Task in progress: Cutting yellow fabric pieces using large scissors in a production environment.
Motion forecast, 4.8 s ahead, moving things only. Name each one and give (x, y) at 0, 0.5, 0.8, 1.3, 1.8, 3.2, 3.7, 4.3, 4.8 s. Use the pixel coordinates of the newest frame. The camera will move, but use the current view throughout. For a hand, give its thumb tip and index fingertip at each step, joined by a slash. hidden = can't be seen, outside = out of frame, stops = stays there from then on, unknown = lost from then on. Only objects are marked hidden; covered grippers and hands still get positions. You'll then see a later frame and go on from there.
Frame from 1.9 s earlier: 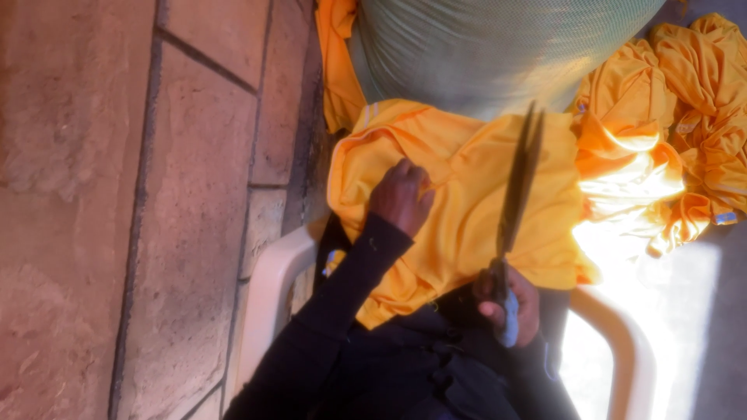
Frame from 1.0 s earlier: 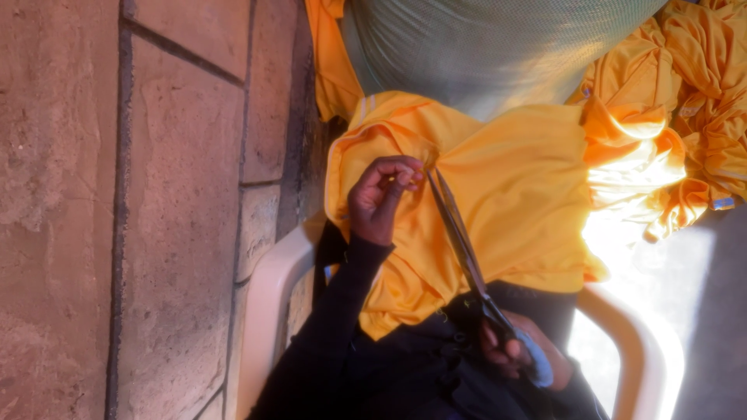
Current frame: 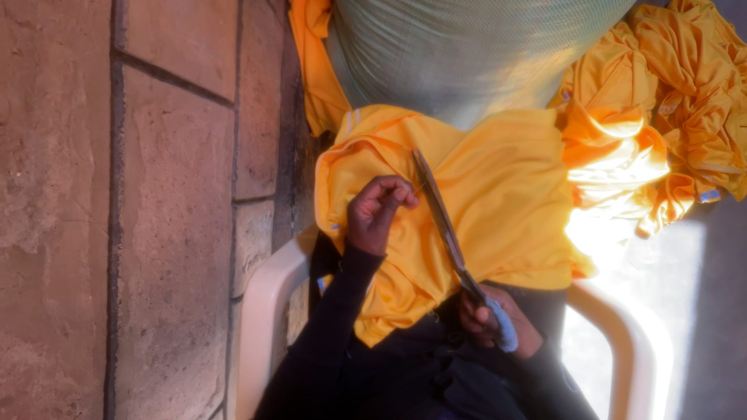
large scissors with blue-wrapped handle: (458, 259) (473, 254) (503, 240) (467, 277) (460, 276) (478, 223) (430, 196) (428, 189) (441, 194)
yellow shirt with white stripes: (461, 212) (447, 220) (460, 219) (463, 217) (462, 217) (446, 216) (453, 223) (448, 223) (428, 218)
left hand: (402, 189)/(406, 192) (404, 189)/(405, 189) (449, 195)/(439, 137) (411, 170)/(408, 170) (409, 171)/(408, 171) (402, 230)/(387, 201) (381, 303)/(361, 283) (289, 205)/(279, 212) (398, 282)/(396, 267)
right hand: (479, 314)/(473, 315) (493, 306)/(482, 309) (540, 309)/(500, 300) (509, 340)/(482, 335) (487, 331)/(476, 332) (511, 289)/(482, 287) (446, 239)/(426, 247) (444, 229)/(427, 242) (446, 271)/(424, 246)

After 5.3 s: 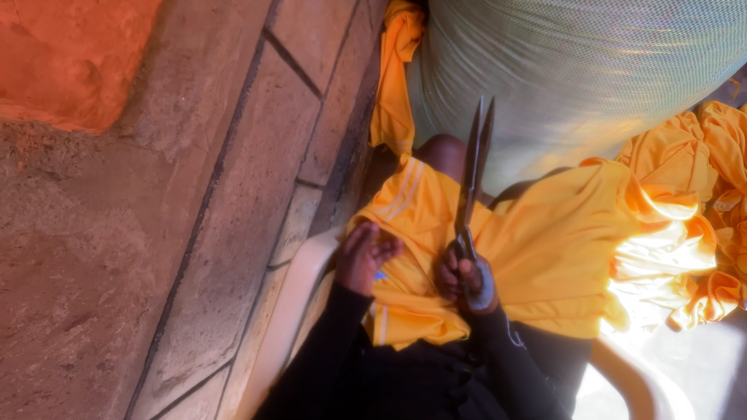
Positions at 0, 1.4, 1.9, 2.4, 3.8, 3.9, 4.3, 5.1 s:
large scissors with blue-wrapped handle: (466, 212) (505, 241) (504, 230) (483, 197) (500, 197) (500, 197) (506, 192) (501, 209)
yellow shirt with white stripes: (484, 247) (481, 253) (484, 246) (495, 240) (476, 231) (477, 229) (478, 230) (475, 246)
left hand: (377, 228)/(376, 228) (385, 213)/(373, 217) (442, 276)/(423, 230) (424, 261)/(422, 249) (435, 174)/(430, 172) (374, 132)/(377, 128) (434, 225)/(427, 222) (410, 236)/(394, 238)
right hand: (466, 257)/(450, 262) (488, 313)/(486, 294) (504, 293)/(492, 287) (465, 240)/(466, 247) (473, 241)/(475, 243) (473, 244)/(475, 245) (479, 246)/(482, 245) (472, 257)/(475, 255)

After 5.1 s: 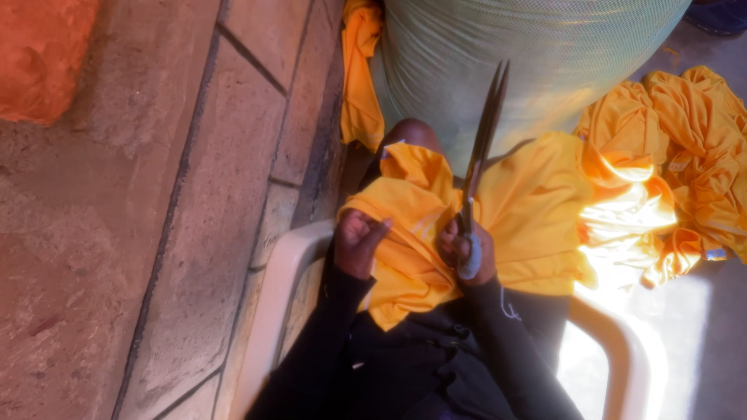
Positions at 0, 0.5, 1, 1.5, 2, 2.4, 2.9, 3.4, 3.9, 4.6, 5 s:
large scissors with blue-wrapped handle: (470, 184) (469, 183) (470, 184) (469, 183) (469, 186) (446, 293) (456, 308) (452, 302) (449, 292) (437, 280) (435, 276)
yellow shirt with white stripes: (449, 222) (443, 225) (445, 225) (444, 224) (445, 224) (460, 235) stops
left hand: (386, 219)/(370, 223) (363, 210)/(380, 197) (374, 225)/(378, 221) (368, 219)/(371, 214) (371, 222)/(375, 222) (363, 219)/(366, 221) (367, 220)/(369, 222) (374, 220)/(376, 222) (369, 214)/(376, 219) (371, 222)/(378, 228) (366, 221)/(369, 222)
right hand: (448, 234)/(451, 231) (446, 230)/(450, 228) (447, 230)/(452, 228) (449, 232)/(453, 229) (451, 237)/(453, 236) (498, 342)/(484, 350) (504, 348)/(491, 362) (496, 344)/(483, 360) (489, 332)/(477, 348) (479, 316)/(465, 331) (475, 310)/(463, 326)

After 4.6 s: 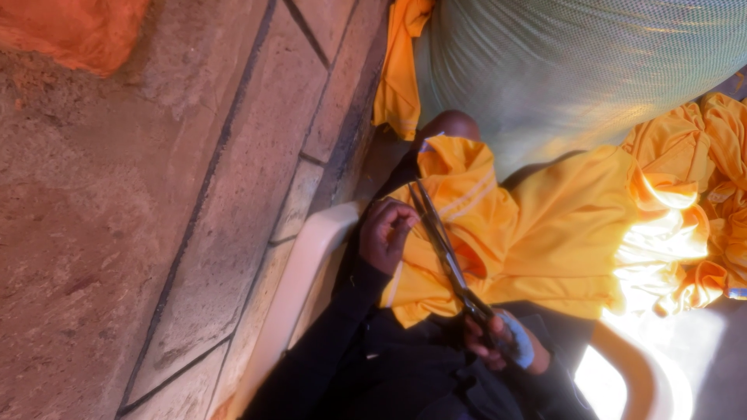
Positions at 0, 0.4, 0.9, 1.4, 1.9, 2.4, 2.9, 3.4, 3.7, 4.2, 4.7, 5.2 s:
large scissors with blue-wrapped handle: (458, 280) (455, 276) (463, 295) (499, 179) (614, 235) (562, 244) (487, 222) (562, 244) (578, 248) (594, 258) (502, 196) (515, 200)
yellow shirt with white stripes: (496, 243) (493, 243) (495, 241) (474, 232) (504, 220) (509, 239) (502, 232) (485, 231) (501, 233) (510, 234) (505, 228) (485, 229)
left hand: (409, 216)/(414, 223) (401, 213)/(403, 215) (358, 195)/(364, 195) (383, 254)/(395, 230) (433, 173)/(440, 154) (429, 246)/(429, 219) (400, 236)/(405, 212) (360, 213)/(364, 198) (447, 252)/(460, 238) (471, 248)/(496, 220) (408, 292)/(392, 262) (459, 221)/(434, 217)
right hand: (497, 324)/(478, 335) (494, 317)/(477, 330) (515, 349)/(493, 356) (456, 261)/(487, 233) (524, 295)/(536, 283) (515, 319)/(523, 313) (456, 276)/(465, 278) (540, 314)/(522, 294) (553, 308)/(539, 295) (564, 313)/(548, 303) (479, 255)/(472, 254) (487, 244)/(482, 253)

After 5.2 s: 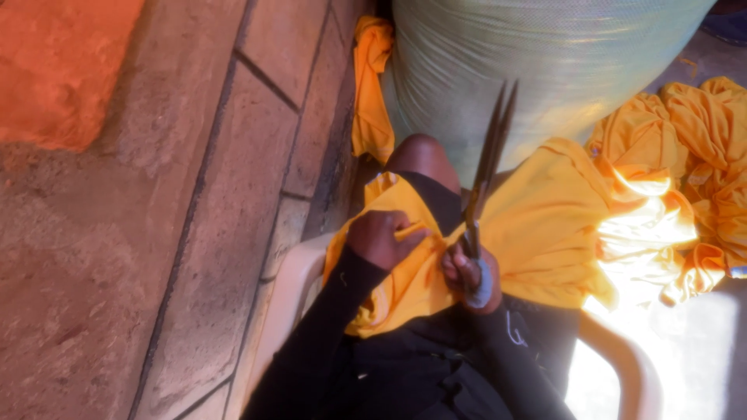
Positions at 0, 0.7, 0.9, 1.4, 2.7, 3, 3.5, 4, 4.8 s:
large scissors with blue-wrapped handle: (476, 208) (464, 224) (468, 220) (462, 229) (433, 267) (446, 298) (441, 305) (425, 286) (449, 295)
yellow shirt with white stripes: (458, 239) (449, 234) (452, 233) (444, 234) (440, 236) (442, 238) (441, 237) (441, 241) (449, 238)
left hand: (426, 235)/(403, 234) (383, 254)/(354, 224) (375, 234)/(369, 206) (361, 207)/(363, 205) (357, 207)/(357, 208) (349, 198)/(352, 199) (361, 216)/(365, 217) (369, 240)/(374, 241) (375, 215)/(375, 215)
right hand: (456, 253)/(455, 262) (446, 272)/(449, 278) (448, 273)/(450, 278) (441, 282)/(444, 289) (441, 329)/(449, 329) (504, 355)/(472, 360) (503, 354)/(475, 365) (478, 339)/(454, 346) (506, 354)/(478, 360)

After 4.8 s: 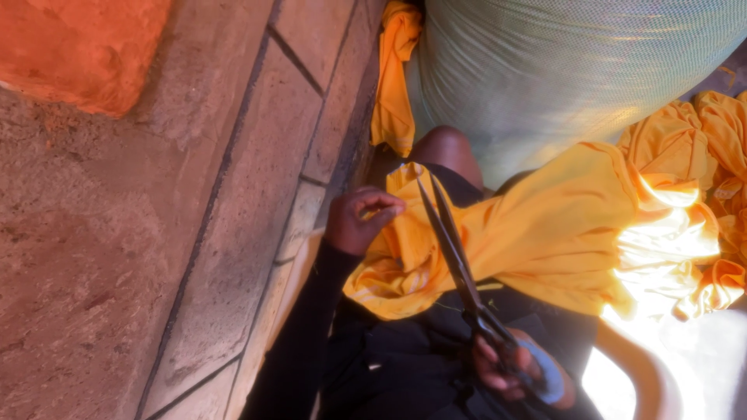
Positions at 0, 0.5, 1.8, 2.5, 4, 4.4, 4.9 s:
large scissors with blue-wrapped handle: (469, 294) (480, 333) (464, 313) (466, 304) (458, 212) stops
left hand: (401, 206)/(401, 206) (398, 225)/(400, 226) (422, 248)/(423, 248) (409, 242)/(414, 247) (412, 251)/(407, 250) (361, 231)/(360, 192) (402, 235)/(405, 234)
right hand: (527, 359)/(494, 361) (530, 414)/(520, 401) (532, 366)/(494, 382) (514, 363)/(492, 368) (478, 250)/(453, 263) (477, 245)/(452, 259) (477, 243)/(452, 259)

